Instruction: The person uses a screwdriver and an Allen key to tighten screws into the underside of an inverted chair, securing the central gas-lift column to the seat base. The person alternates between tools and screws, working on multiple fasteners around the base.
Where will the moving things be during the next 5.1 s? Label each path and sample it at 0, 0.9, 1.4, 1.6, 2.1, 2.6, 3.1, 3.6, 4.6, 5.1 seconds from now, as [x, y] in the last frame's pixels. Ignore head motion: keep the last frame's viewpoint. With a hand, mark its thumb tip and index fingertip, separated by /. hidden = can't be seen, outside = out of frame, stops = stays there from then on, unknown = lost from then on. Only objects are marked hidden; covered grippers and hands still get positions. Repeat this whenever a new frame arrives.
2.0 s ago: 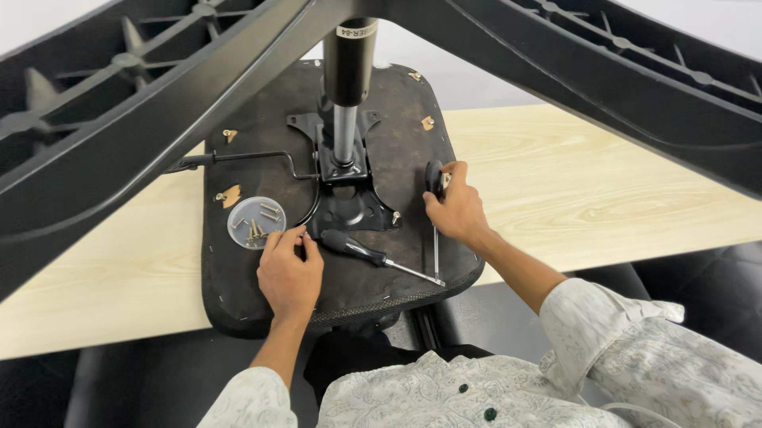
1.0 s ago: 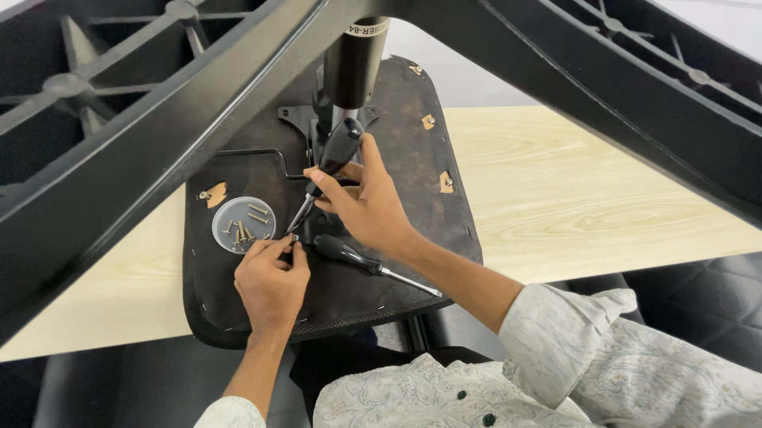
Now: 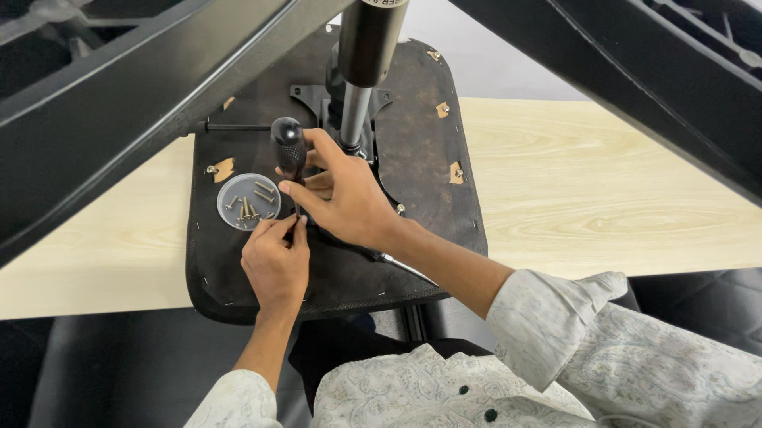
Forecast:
black-handled Phillips screwdriver: [292, 164] [282, 171] [315, 142] [334, 143] [350, 200] stops
right hand: [285, 186]/[290, 139] [273, 196]/[282, 159] [309, 159]/[309, 122] [325, 162]/[325, 146] [342, 215]/[348, 190] [335, 216]/[350, 188] [334, 219]/[347, 191] [333, 220]/[347, 191] [333, 222]/[347, 194] [342, 214]/[346, 198]

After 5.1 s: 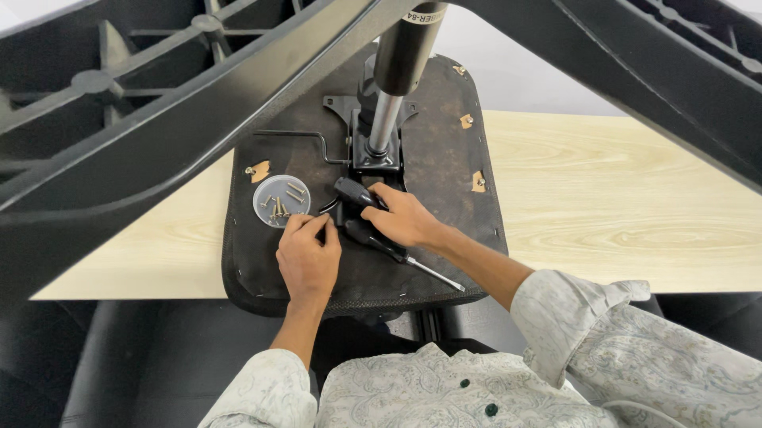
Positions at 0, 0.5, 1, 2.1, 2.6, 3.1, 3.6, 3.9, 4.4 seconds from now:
black-handled Phillips screwdriver: [373, 202] [360, 156] [343, 152] [319, 157] [322, 152] [315, 155] [330, 154] [362, 123] [352, 202]
right hand: [366, 214]/[370, 199] [359, 176]/[362, 146] [334, 166]/[345, 140] [312, 179]/[327, 143] [314, 178]/[325, 141] [322, 180]/[320, 151] [323, 179]/[331, 161] [353, 134]/[346, 117] [341, 218]/[349, 205]

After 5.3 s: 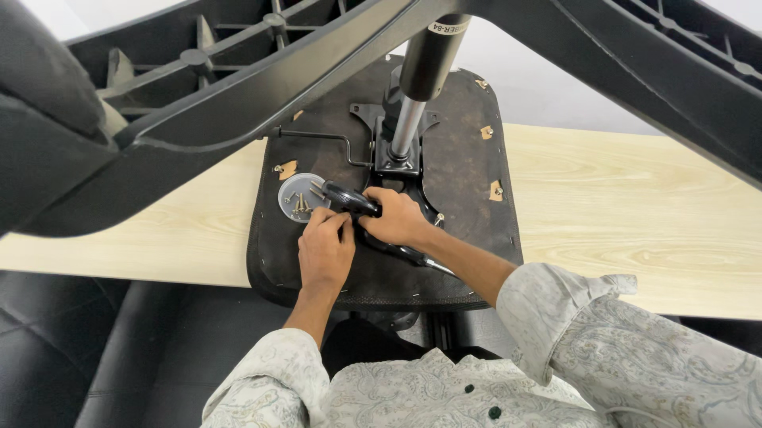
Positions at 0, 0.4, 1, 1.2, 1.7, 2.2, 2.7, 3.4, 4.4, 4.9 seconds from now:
black-handled Phillips screwdriver: [367, 207] [366, 206] [366, 207] [368, 205] [367, 205] [367, 204] [368, 202] [368, 199] [374, 160] [356, 156]
right hand: [362, 222]/[363, 206] [363, 220]/[363, 207] [366, 221]/[363, 206] [367, 221]/[363, 210] [366, 219]/[364, 208] [367, 220]/[362, 211] [367, 220]/[362, 210] [363, 207]/[365, 213] [360, 172]/[369, 148] [348, 170]/[359, 135]

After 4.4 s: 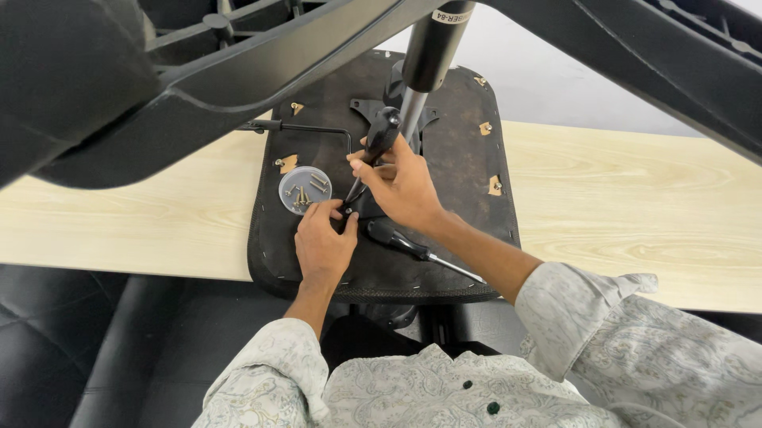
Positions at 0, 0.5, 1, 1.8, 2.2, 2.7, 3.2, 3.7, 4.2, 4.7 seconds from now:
black-handled Phillips screwdriver: [373, 155] [356, 151] [330, 157] [338, 151] [354, 159] [374, 204] [375, 215] stops
left hand: [354, 216]/[341, 205] [351, 215]/[346, 211] [351, 217]/[344, 212] [353, 219]/[347, 216] [353, 218]/[350, 214] [353, 218]/[349, 214] [353, 219]/[341, 226] [354, 223]/[351, 221] [357, 219]/[349, 214] [352, 216]/[342, 218]
right hand: [359, 167]/[368, 143] [347, 165]/[358, 130] [326, 177]/[336, 143] [333, 167]/[335, 141] [329, 170]/[337, 164] [372, 214]/[365, 202] [371, 229]/[360, 208] stops

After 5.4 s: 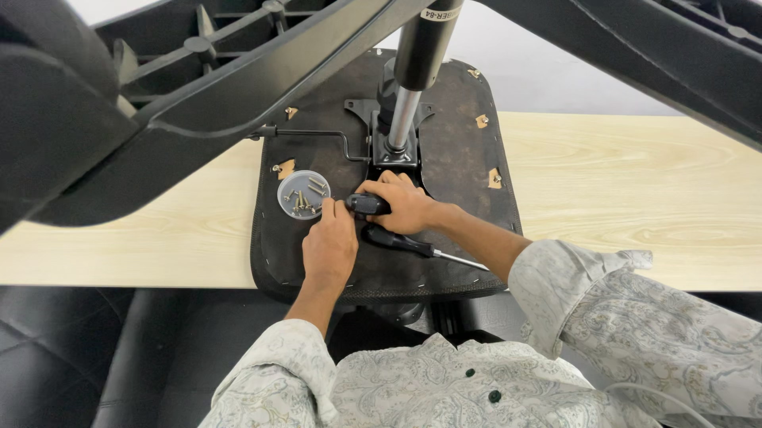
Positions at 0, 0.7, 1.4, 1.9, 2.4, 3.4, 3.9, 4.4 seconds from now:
black-handled Phillips screwdriver: [376, 204] [375, 196] [386, 151] [373, 170] [388, 226] [457, 225] stops
left hand: [353, 214]/[342, 216] [349, 215]/[345, 213] [351, 211]/[338, 213] [338, 214]/[335, 215] [378, 262]/[373, 233] [436, 221]/[441, 201] [404, 207]/[410, 186] [350, 220]/[352, 208]
right hand: [373, 223]/[358, 199] [371, 214]/[362, 191] [363, 158]/[370, 155] [382, 184]/[369, 163] [390, 232]/[382, 213] [437, 210]/[446, 209] [454, 201]/[451, 192] [413, 263]/[413, 239]

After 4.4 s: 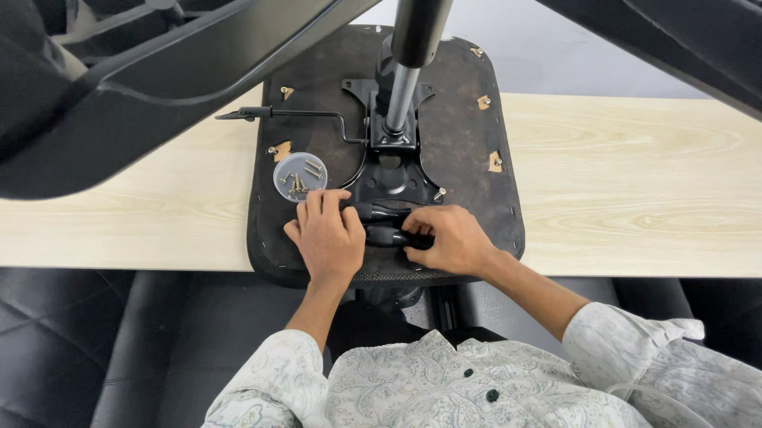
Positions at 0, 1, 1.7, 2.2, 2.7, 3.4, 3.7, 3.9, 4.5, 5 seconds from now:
black-handled flathead screwdriver: [420, 241] [433, 180] [405, 208] [409, 233] [406, 237] [406, 237] [402, 238] [398, 237] [400, 231] [418, 235]
left hand: [344, 208]/[346, 196] [402, 220]/[397, 219] [344, 204]/[344, 199] [353, 210]/[342, 201] [364, 208]/[342, 201] [362, 207]/[336, 196] [358, 207]/[340, 200] [352, 208]/[340, 199] stops
right hand: [407, 253]/[408, 229] [436, 159]/[439, 166] [438, 189]/[419, 202] [420, 233]/[421, 248] [410, 242]/[411, 250] [402, 248]/[408, 237] [399, 250]/[410, 240] [397, 250]/[409, 235] [401, 244]/[408, 228] [424, 251]/[425, 233]

